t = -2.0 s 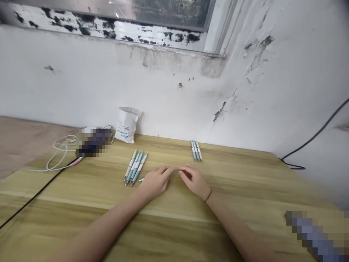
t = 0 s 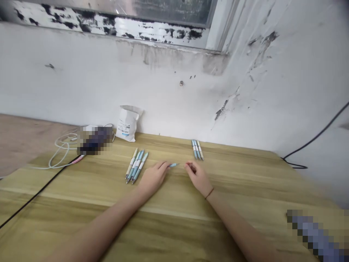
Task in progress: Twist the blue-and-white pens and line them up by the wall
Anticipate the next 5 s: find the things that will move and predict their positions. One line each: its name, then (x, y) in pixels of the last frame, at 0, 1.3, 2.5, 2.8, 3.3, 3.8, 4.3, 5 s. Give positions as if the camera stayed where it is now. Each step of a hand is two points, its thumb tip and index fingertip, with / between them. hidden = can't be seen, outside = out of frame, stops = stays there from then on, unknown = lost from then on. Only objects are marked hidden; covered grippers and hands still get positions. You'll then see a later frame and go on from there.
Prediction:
blue-and-white pen: (166, 167) (167, 168) (168, 168) (169, 171) (175, 163) (174, 163) (175, 163) (172, 162)
left hand: (168, 169)/(172, 164) (168, 170)/(174, 165) (168, 171)/(176, 167) (169, 172)/(175, 169) (166, 166)/(169, 157) (162, 165)/(166, 164) (165, 164)/(166, 161) (164, 158)/(162, 150)
right hand: (185, 165)/(184, 167) (182, 170)/(181, 168) (181, 170)/(180, 170) (182, 169)/(181, 173) (190, 165)/(187, 167) (192, 163)/(190, 170) (192, 163)/(192, 172) (188, 166)/(188, 173)

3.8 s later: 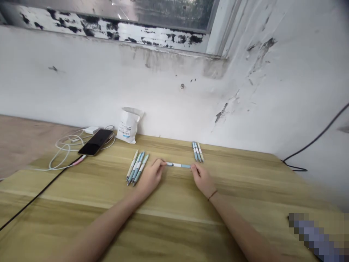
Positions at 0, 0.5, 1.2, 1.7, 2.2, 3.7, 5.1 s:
blue-and-white pen: (176, 165) (176, 165) (173, 164) (216, 150) (205, 151) stops
blue-and-white pen: (141, 169) (141, 169) (141, 169) (141, 169) (141, 169) (141, 169) (183, 167)
left hand: (163, 167)/(167, 166) (166, 166)/(167, 164) (165, 160)/(163, 152) (206, 163)/(203, 153) (205, 160)/(203, 152) (203, 161)/(206, 154) (179, 167)/(177, 153)
right hand: (193, 165)/(191, 172) (193, 165)/(193, 174) (188, 169)/(189, 175) (220, 155)/(219, 161) (207, 160)/(208, 163) (206, 158)/(206, 162) (192, 177)/(188, 174)

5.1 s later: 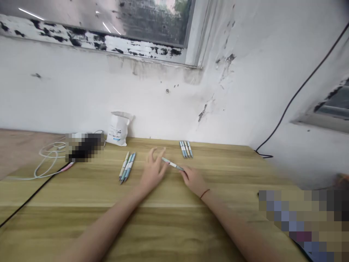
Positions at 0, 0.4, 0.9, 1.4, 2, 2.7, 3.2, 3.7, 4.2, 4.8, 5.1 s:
blue-and-white pen: (173, 164) (170, 167) (170, 167) (170, 167) (170, 171) (166, 173) (166, 174) (165, 175) stops
left hand: (168, 163)/(166, 151) (167, 168)/(168, 166) (165, 168)/(168, 167) (165, 168)/(168, 167) (168, 173)/(167, 174) (172, 175)/(174, 170) (170, 174)/(175, 171) (172, 174)/(174, 171) (172, 177)/(177, 172) (170, 175)/(176, 169) (171, 175)/(174, 172)
right hand: (180, 171)/(178, 169) (183, 169)/(180, 169) (185, 170)/(181, 169) (185, 169)/(181, 168) (188, 169)/(182, 169) (180, 172)/(179, 172) stops

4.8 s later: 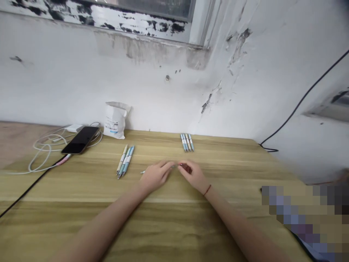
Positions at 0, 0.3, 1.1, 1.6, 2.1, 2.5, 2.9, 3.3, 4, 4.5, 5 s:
blue-and-white pen: (160, 169) (162, 169) (166, 163) (167, 166) (167, 165) (167, 165) stops
left hand: (170, 170)/(176, 163) (171, 170)/(173, 167) (169, 164)/(172, 161) (170, 168)/(174, 164) (169, 167)/(173, 164) (169, 167)/(174, 164) (168, 166)/(173, 163) (168, 166)/(173, 163) (169, 166)/(173, 164) (170, 167)/(174, 164) (166, 165)/(169, 163)
right hand: (180, 167)/(178, 165) (179, 167)/(177, 167) (184, 161)/(183, 161) (182, 164)/(181, 162) (181, 166)/(178, 165) (182, 164)/(181, 171) (179, 167)/(179, 166) (180, 166)/(179, 165) (180, 167)/(179, 168) (182, 166)/(180, 169) (186, 164)/(183, 162)

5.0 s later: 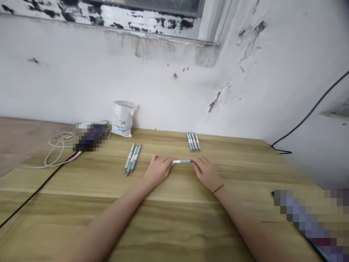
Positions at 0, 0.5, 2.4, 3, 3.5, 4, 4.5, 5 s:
blue-and-white pen: (176, 162) (173, 161) (202, 143) stops
blue-and-white pen: (135, 158) (135, 158) (135, 158) (135, 158) (137, 154) (139, 151) (164, 151) (171, 157)
right hand: (193, 164)/(189, 161) (192, 165)/(189, 161) (205, 151)/(205, 152) (205, 152)/(204, 153) (208, 151)/(206, 154) (204, 152)/(203, 154) (177, 166)/(177, 160) (183, 162)/(180, 159)

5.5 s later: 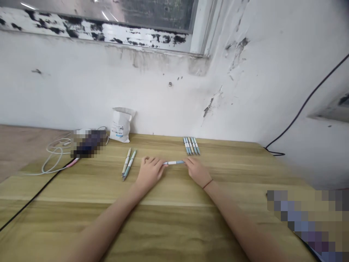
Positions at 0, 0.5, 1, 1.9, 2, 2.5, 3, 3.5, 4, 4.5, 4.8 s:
blue-and-white pen: (171, 163) (169, 165) (167, 169) (165, 170) (165, 170) (164, 171) (162, 170) (160, 171) stops
left hand: (166, 165)/(166, 163) (166, 167)/(168, 164) (170, 171)/(172, 168) (171, 170)/(172, 167) (171, 170)/(172, 167) (171, 173)/(175, 165) (168, 171)/(174, 165) stops
right hand: (186, 163)/(182, 163) (183, 166)/(181, 165) (179, 168)/(177, 169) (179, 168)/(176, 168) (177, 170)/(176, 166) (178, 170)/(176, 166) (179, 167)/(177, 165) (180, 166)/(179, 166) (178, 168)/(177, 167) (178, 168)/(177, 167) (181, 164)/(181, 164)

